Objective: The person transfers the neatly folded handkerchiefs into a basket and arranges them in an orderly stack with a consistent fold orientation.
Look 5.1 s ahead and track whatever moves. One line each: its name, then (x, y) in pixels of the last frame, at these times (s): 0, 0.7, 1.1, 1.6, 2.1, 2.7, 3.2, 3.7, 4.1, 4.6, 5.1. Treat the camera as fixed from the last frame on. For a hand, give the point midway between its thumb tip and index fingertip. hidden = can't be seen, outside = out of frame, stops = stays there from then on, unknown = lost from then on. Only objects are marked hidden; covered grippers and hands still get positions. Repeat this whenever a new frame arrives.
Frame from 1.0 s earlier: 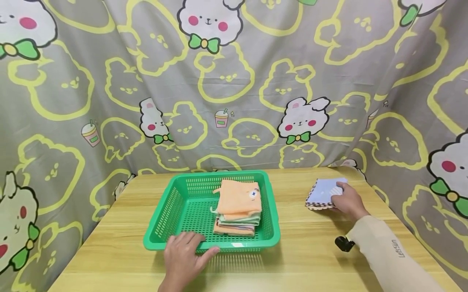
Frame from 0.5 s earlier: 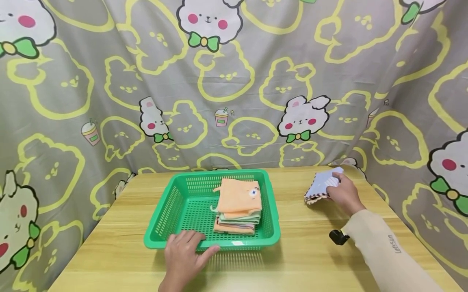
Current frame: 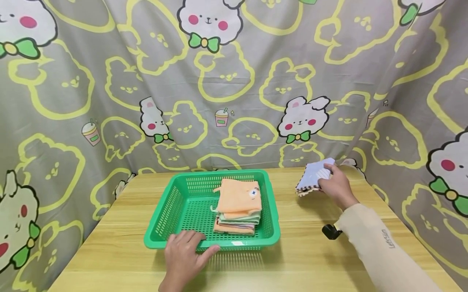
folded light blue handkerchief bundle with checkered trim: (315, 176) (298, 168) (292, 166) (286, 162) (274, 164) (259, 169) (247, 175) (240, 178) (236, 187) (238, 197) (239, 197)
right hand: (326, 174) (309, 166) (301, 163) (295, 158) (283, 160) (268, 164) (256, 168) (248, 171) (243, 178) (245, 192) (248, 188)

